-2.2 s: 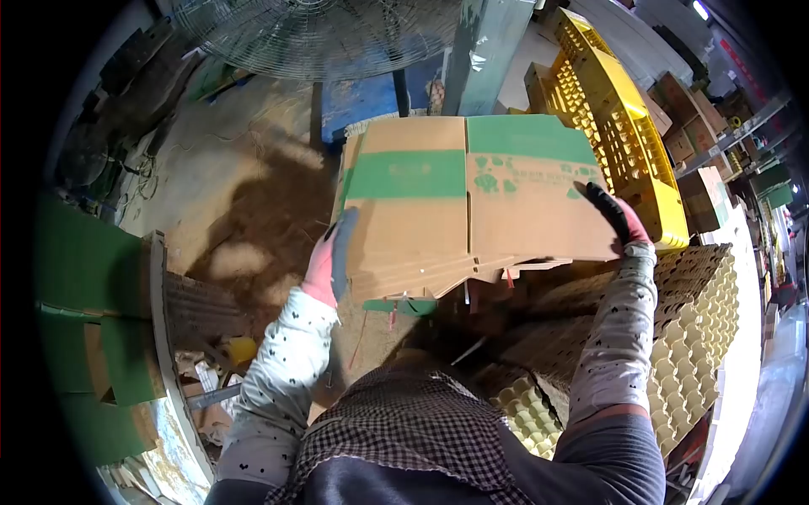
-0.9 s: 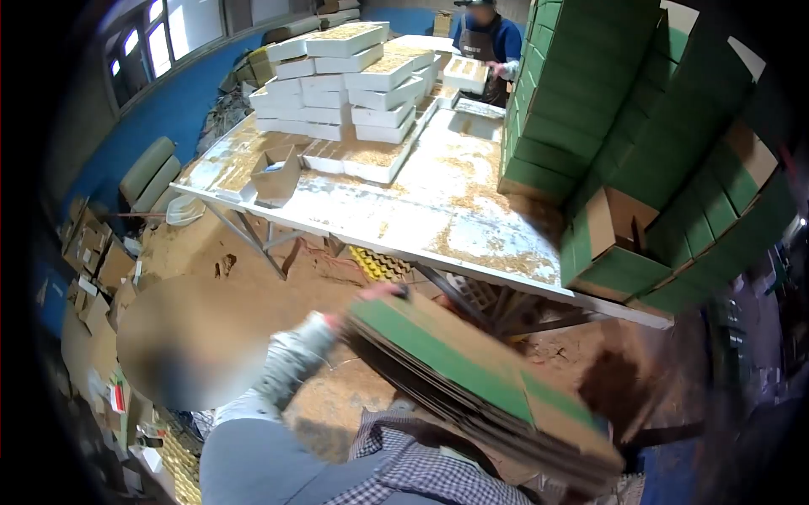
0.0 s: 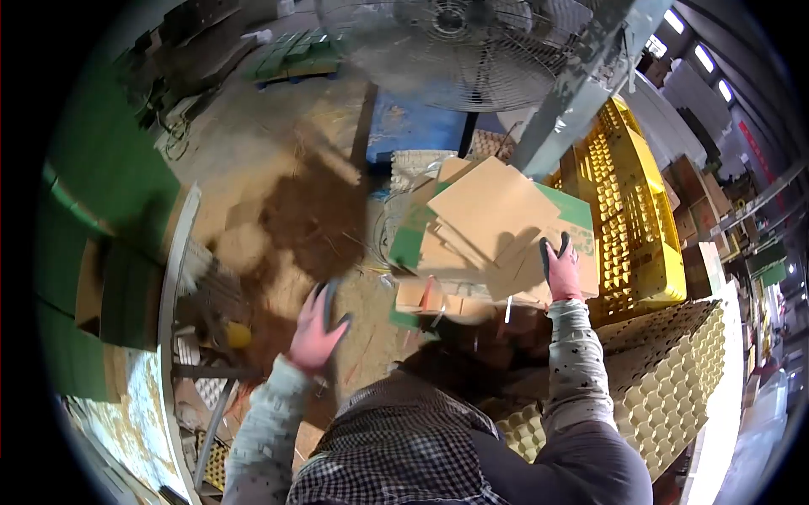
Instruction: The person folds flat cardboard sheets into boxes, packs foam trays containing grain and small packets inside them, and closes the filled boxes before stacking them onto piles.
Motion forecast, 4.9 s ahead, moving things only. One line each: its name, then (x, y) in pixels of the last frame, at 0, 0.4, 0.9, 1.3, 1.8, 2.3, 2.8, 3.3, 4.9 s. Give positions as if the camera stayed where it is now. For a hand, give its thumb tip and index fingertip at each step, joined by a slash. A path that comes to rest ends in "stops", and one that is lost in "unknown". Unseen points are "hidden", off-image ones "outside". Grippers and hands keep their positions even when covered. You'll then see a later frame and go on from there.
stack of flat green-printed cartons: (531, 240) (531, 240) (531, 235) (474, 227) (146, 406) (134, 420) (114, 430) hidden hidden
bunch of small brown cardboard sheets: (490, 221) (470, 219) (463, 225) (349, 280) (189, 504) hidden hidden hidden hidden
left hand: (342, 324)/(326, 286) (418, 210)/(421, 215) (410, 234)/(413, 234) (321, 327)/(322, 306) outside unknown
right hand: (536, 244)/(555, 233) (543, 243)/(568, 224) (607, 252)/(590, 255) (574, 299)/(570, 257) (111, 458)/(103, 417) unknown

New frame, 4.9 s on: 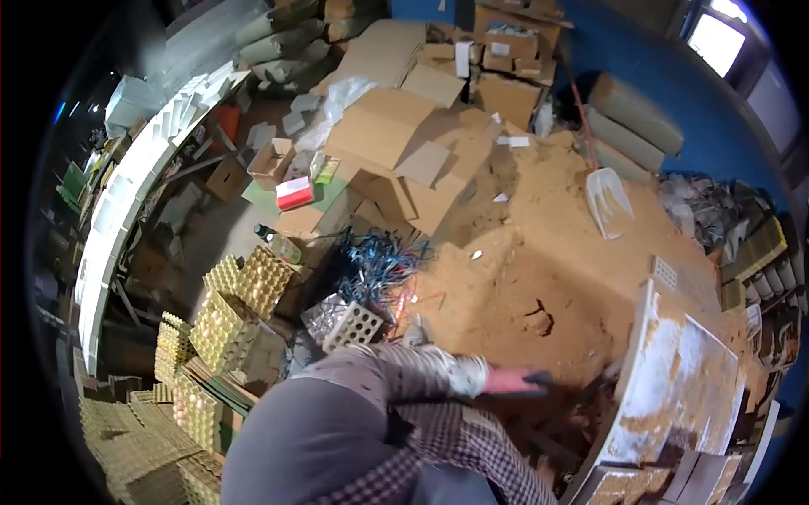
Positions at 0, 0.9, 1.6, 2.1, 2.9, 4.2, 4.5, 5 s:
small grey-brown cardboard sheets: (423, 164) (423, 164) (431, 132) (478, 197) (457, 200) (448, 153) (443, 165) (483, 172)
large brown cardboard sheets: (379, 126) (379, 126) (379, 126) (379, 126) (379, 126) (412, 138) (411, 147) (438, 131)
left hand: (543, 393)/(553, 379) (396, 173)/(381, 165) (403, 167)/(398, 167) (429, 238)/(417, 235) (418, 194)/(423, 190) (387, 119)/(373, 110) (388, 156)/(385, 158) (418, 151)/(417, 148)
right hand: (632, 491)/(659, 484) (438, 157)/(441, 163) (444, 127)/(449, 125) (494, 188)/(490, 195) (472, 195)/(472, 196) (462, 150)/(463, 152) (459, 161)/(461, 162) (496, 166)/(500, 167)

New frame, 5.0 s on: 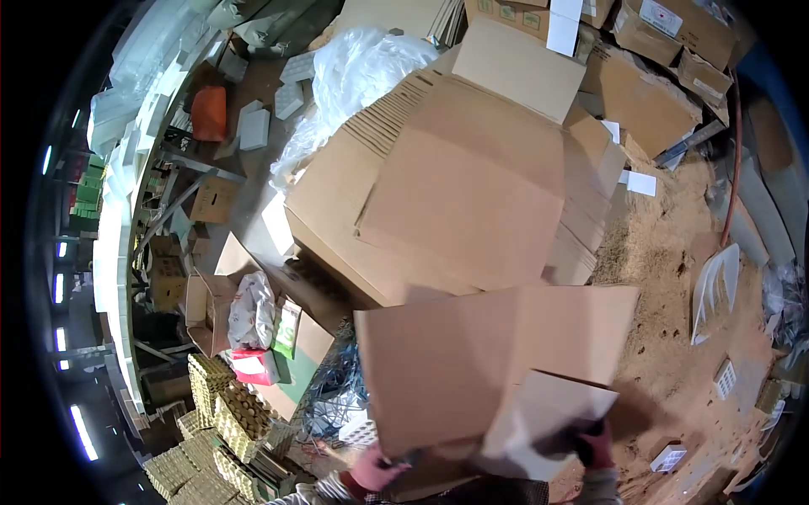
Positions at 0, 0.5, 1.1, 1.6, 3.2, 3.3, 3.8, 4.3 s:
small grey-brown cardboard sheets: (550, 423) (582, 232) (520, 220) (517, 196) (334, 265) (370, 245) (172, 397) (92, 389)
large brown cardboard sheets: (480, 360) (527, 174) (476, 201) (465, 164) (260, 366) (263, 368) (246, 477) (91, 242)
slotted brown cardboard sheets: hidden hidden hidden hidden (406, 356) (406, 356) (395, 321) (292, 395)
left hand: (408, 466)/(410, 445) (423, 170)/(412, 142) (418, 209)/(386, 189) (390, 237)/(378, 214) (325, 382)/(339, 374) (363, 386)/(358, 380) (165, 465)/(172, 450) unknown
right hand: (574, 436)/(588, 408) (613, 258)/(612, 246) (552, 217)/(558, 211) (541, 206)/(567, 183) (413, 456)/(420, 379) (384, 483)/(393, 417) (405, 374)/(419, 338) (325, 416)/(313, 359)

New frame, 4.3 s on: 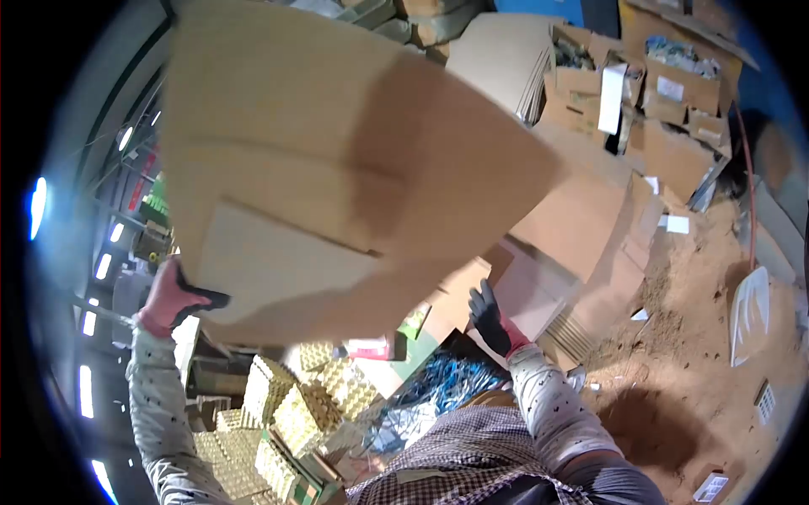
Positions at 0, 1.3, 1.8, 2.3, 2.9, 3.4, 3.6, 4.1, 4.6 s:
large brown cardboard sheets: (354, 164) hidden outside outside hidden hidden hidden hidden hidden

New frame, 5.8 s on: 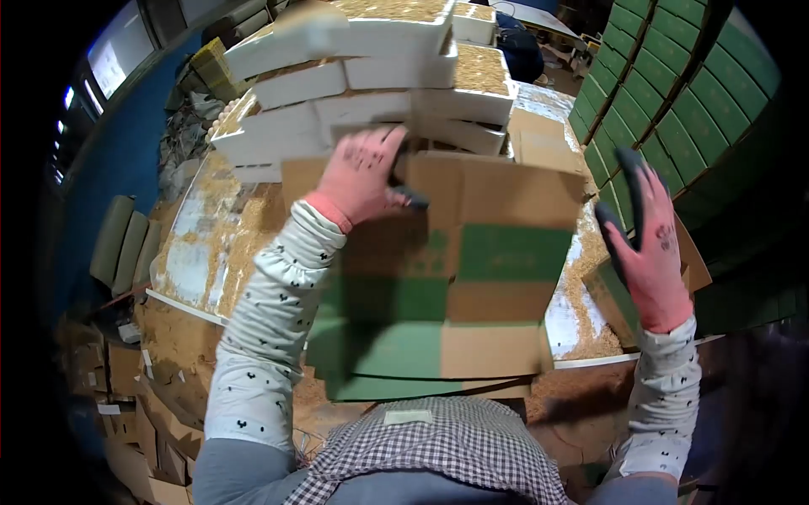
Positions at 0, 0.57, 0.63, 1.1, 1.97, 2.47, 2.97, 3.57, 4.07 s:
green cardboard box: (442, 246) (424, 308) (422, 297) (443, 298) (419, 264) (404, 261) stops
white foam tray of grain: (247, 259) (247, 259) (247, 259) (247, 259) (247, 271) (198, 252) (458, 204) (397, 271) (411, 256)
small blue and white packet: hidden hidden hidden hidden hidden hidden hidden (301, 265) (332, 239)
left hand: (407, 203)/(401, 144) (316, 314)/(309, 244) (324, 237)/(310, 194) (398, 203)/(374, 174) (245, 311)/(228, 322) (172, 312)/(176, 296) (329, 247)/(320, 198) (293, 275)/(293, 273) (332, 246)/(325, 212)
right hand: (600, 222)/(623, 164) (426, 198)/(424, 134) (433, 227)/(408, 143) (506, 226)/(489, 188) (465, 325)/(460, 298) (462, 334)/(436, 255) (588, 233)/(573, 208) (473, 292)/(473, 270) (564, 199)/(591, 202)

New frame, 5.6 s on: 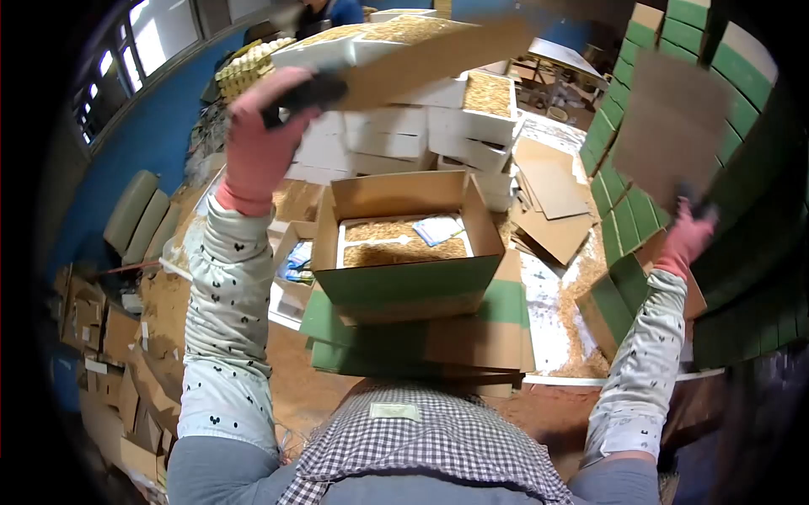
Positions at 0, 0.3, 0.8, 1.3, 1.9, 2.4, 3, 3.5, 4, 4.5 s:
green cardboard box: (404, 250) (409, 254) (407, 255) (525, 308) (670, 276) (679, 283) stops
brown cardboard liner sheet: (423, 66) (357, 212) (400, 252) (520, 312) (658, 245) hidden hidden hidden hidden hidden
small grey-brown cardboard sheet: (670, 126) (415, 227) (413, 250) (535, 318) (673, 273) (691, 289) (691, 289) (691, 289) (691, 289) hidden
green cardboard box: hidden hidden hidden (368, 276) (368, 276) (368, 276) (429, 291) (429, 275) (424, 284) (436, 290)
left hand: (315, 113)/(325, 85) (362, 265)/(373, 255) (350, 285)/(324, 223) (472, 294)/(468, 240) (610, 281)/(610, 255) (562, 276)/(569, 252) (410, 242)/(405, 202) (413, 261)/(424, 205) (356, 199)/(359, 169) (436, 192)/(424, 163)
right hand: (685, 202)/(710, 200) (450, 235)/(438, 183) (451, 250)/(453, 243) (582, 346)/(590, 326) (694, 326)/(702, 321) (746, 345)/(763, 331) unknown

